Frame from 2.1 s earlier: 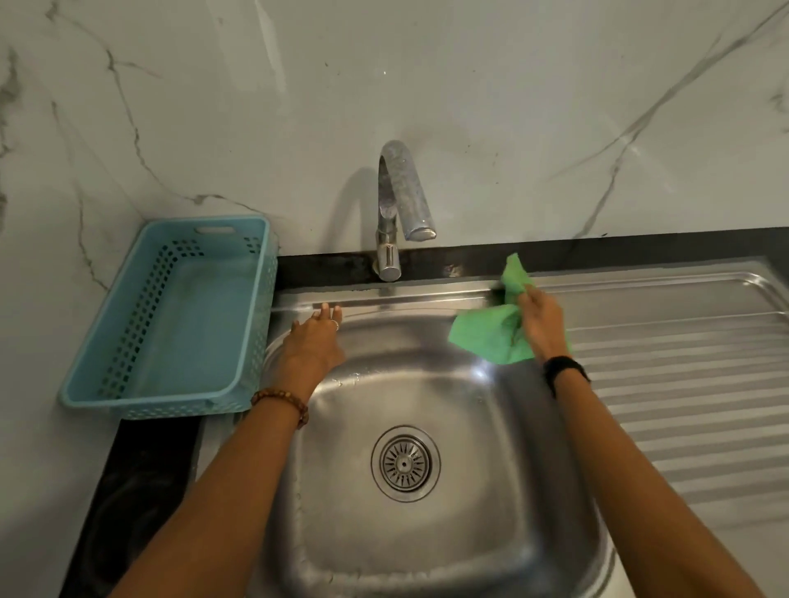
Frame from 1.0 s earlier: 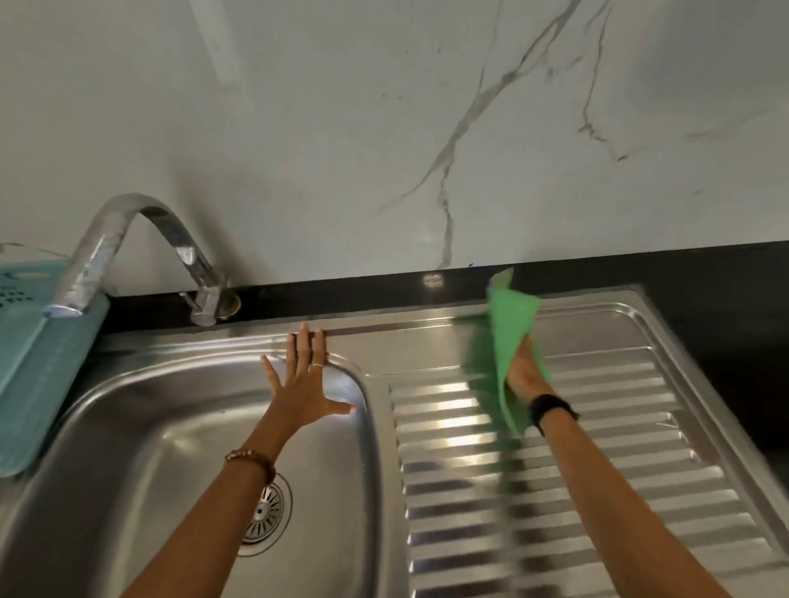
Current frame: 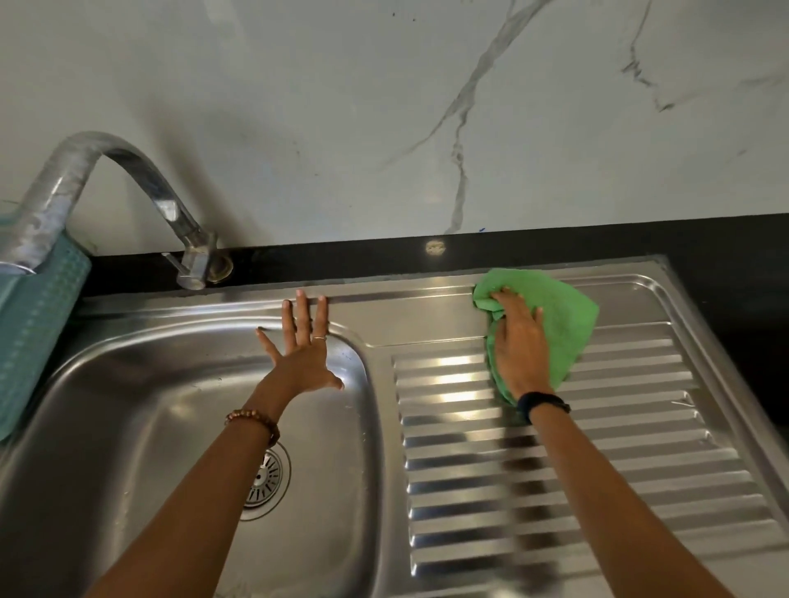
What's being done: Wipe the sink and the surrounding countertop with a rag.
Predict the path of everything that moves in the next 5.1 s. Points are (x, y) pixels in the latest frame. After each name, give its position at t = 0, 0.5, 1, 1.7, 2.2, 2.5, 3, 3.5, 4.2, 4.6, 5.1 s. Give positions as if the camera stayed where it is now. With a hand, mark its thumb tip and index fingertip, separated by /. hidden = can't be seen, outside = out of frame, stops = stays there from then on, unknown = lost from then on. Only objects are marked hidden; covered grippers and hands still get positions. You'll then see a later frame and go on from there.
green cleaning cloth: (539, 327) (508, 279) (682, 270) (591, 291) (607, 343) (592, 306) (729, 338) (788, 308) (721, 310) (734, 331) outside
left hand: (351, 391)/(317, 293) (447, 317)/(423, 228) (618, 340)/(546, 276) (580, 363)/(523, 304) (566, 394)/(525, 322) (591, 403)/(543, 330) (695, 371)/(637, 305) (669, 381)/(582, 339) outside/(728, 317) outside/(744, 331) outside/(764, 358)
right hand: (504, 322)/(496, 293) (484, 281)/(458, 246) (669, 275)/(658, 240) (579, 296)/(568, 270) (580, 344)/(587, 314) (568, 303)/(577, 278) (709, 341)/(708, 311) (767, 300)/(761, 281) (705, 318)/(681, 294) (717, 340)/(698, 310) outside

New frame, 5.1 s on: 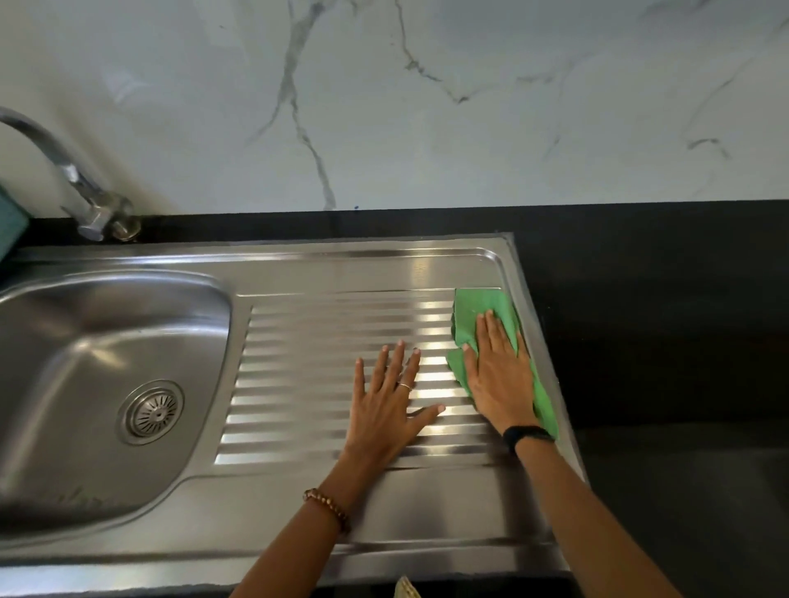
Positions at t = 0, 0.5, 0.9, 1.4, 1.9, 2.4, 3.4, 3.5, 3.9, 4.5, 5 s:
green cleaning cloth: (493, 348) (416, 323) (376, 333) (247, 348) (378, 348) (470, 351) (207, 377) (195, 399) (278, 401) (483, 412) (290, 394)
left hand: (440, 403)/(414, 350) (364, 416)/(336, 357) (178, 454)/(135, 412) (287, 431)/(205, 389) (363, 420)/(325, 368) (402, 428)/(383, 378) (224, 454)/(162, 420) (209, 473)/(150, 443) (265, 478)/(229, 426) (311, 470)/(262, 429) (316, 473)/(247, 433)
right hand: (468, 345)/(484, 315) (388, 315)/(411, 287) (349, 334)/(370, 306) (213, 361)/(215, 327) (349, 353)/(351, 316) (446, 349)/(459, 322) (177, 394)/(181, 367) (167, 424)/(168, 395) (255, 419)/(252, 385) (453, 414)/(467, 381) (265, 417)/(260, 380)

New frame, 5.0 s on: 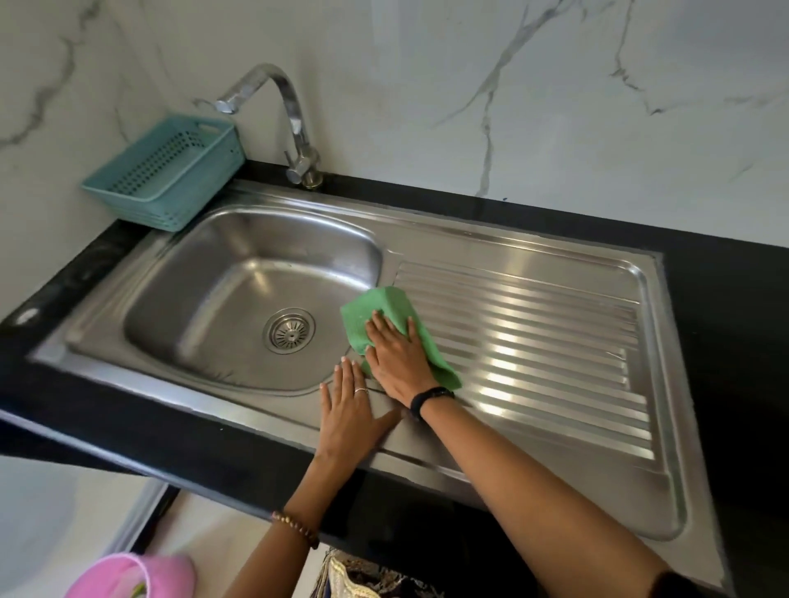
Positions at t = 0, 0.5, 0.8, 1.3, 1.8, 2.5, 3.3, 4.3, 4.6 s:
green cleaning cloth: (391, 333) (363, 357) (459, 364) (561, 405) (373, 397) (464, 371) (376, 399) (473, 385) (541, 449)
left hand: (403, 402)/(351, 355) (329, 411)/(289, 359) (371, 432)/(336, 374) (396, 430)/(343, 367) (388, 483)/(318, 416) (404, 480)/(386, 414) (358, 485)/(301, 423) (367, 447)/(359, 398) (405, 476)/(394, 420)
right hand: (369, 345)/(368, 315) (343, 372)/(342, 340) (443, 369)/(446, 339) (534, 407)/(542, 370) (347, 417)/(342, 378) (443, 383)/(450, 342) (353, 421)/(349, 382) (449, 396)/(463, 359) (507, 461)/(524, 421)

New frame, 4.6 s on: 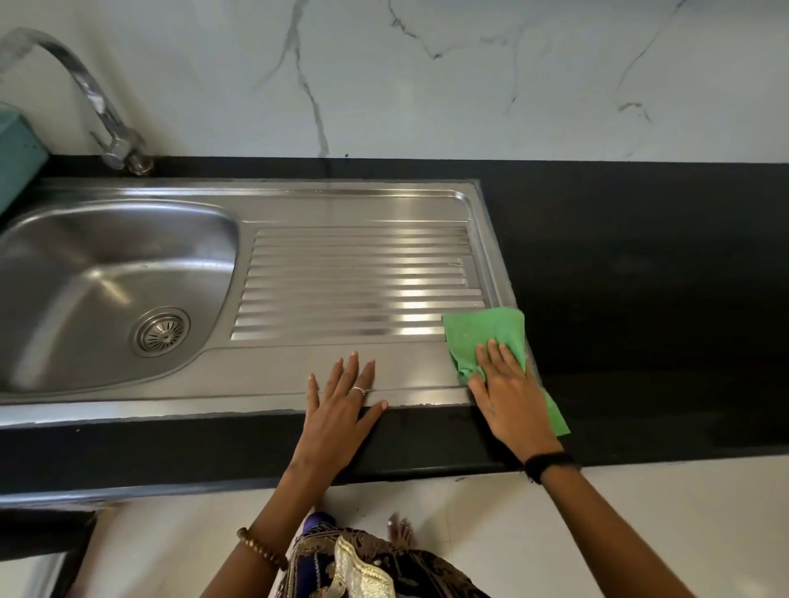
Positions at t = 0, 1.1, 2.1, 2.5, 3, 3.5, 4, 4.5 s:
green cleaning cloth: (496, 360) (338, 351) (485, 336) (461, 272) (413, 421) (245, 405) (292, 390) (201, 351)
left hand: (382, 398)/(367, 352) (221, 390)/(195, 355) (425, 473)/(407, 413) (444, 514)/(436, 438) (322, 469)/(325, 409) (157, 408)/(175, 376) (130, 373)/(137, 329) (150, 334)/(149, 300)
right hand: (469, 374)/(480, 341) (314, 381)/(310, 348) (460, 359)/(454, 318) (438, 297)/(436, 265) (404, 463)/(385, 412) (227, 447)/(208, 411) (284, 424)/(260, 398) (169, 392)/(159, 372)

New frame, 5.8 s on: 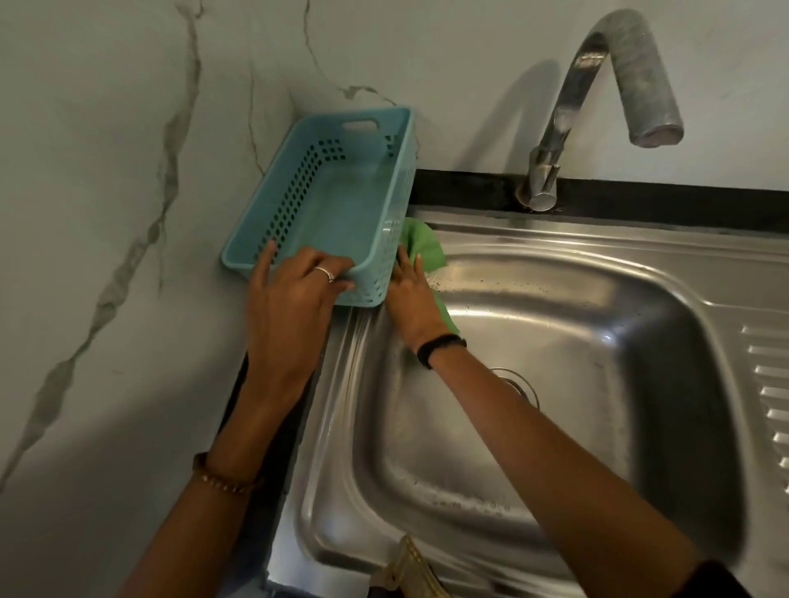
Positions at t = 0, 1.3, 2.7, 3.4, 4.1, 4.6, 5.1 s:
green cleaning cloth: (422, 261) (447, 267) (421, 260) (462, 367) (423, 321) (418, 238) (433, 176)
left hand: (342, 279)/(342, 265) (282, 393)/(291, 377) (331, 246)/(394, 249) (415, 340)/(427, 334) (355, 280)/(390, 289) (355, 228)/(360, 219) (374, 199)/(394, 186)
right hand: (391, 284)/(370, 245) (433, 282)/(431, 250) (486, 215)/(432, 219) (501, 328)/(489, 320) (510, 295)/(472, 304) (481, 225)/(478, 176) (502, 107)/(480, 103)

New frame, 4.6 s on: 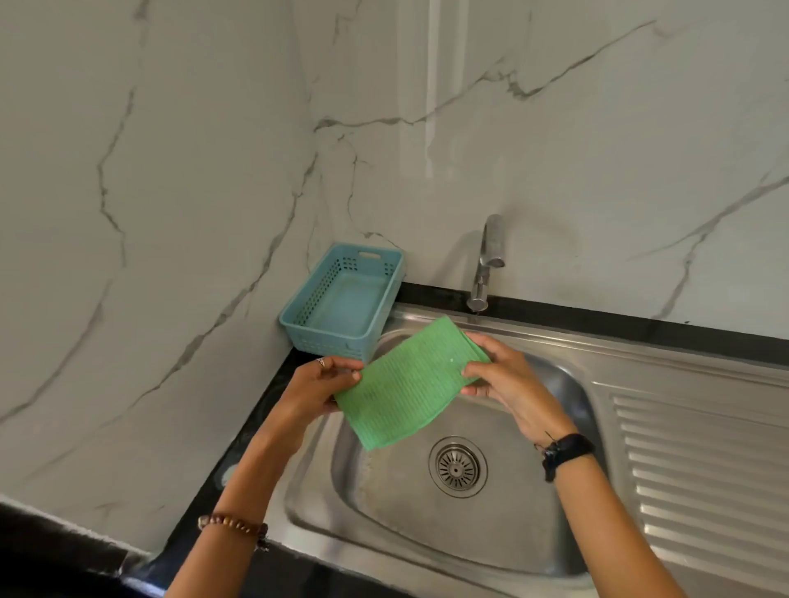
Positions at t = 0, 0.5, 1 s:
green cleaning cloth: (411, 382) (414, 332) (422, 346)
left hand: (356, 377)/(361, 370) (368, 352)/(383, 341) (399, 332)/(395, 328)
right hand: (459, 369)/(451, 333) (458, 286)/(442, 282) (447, 294)/(429, 283)

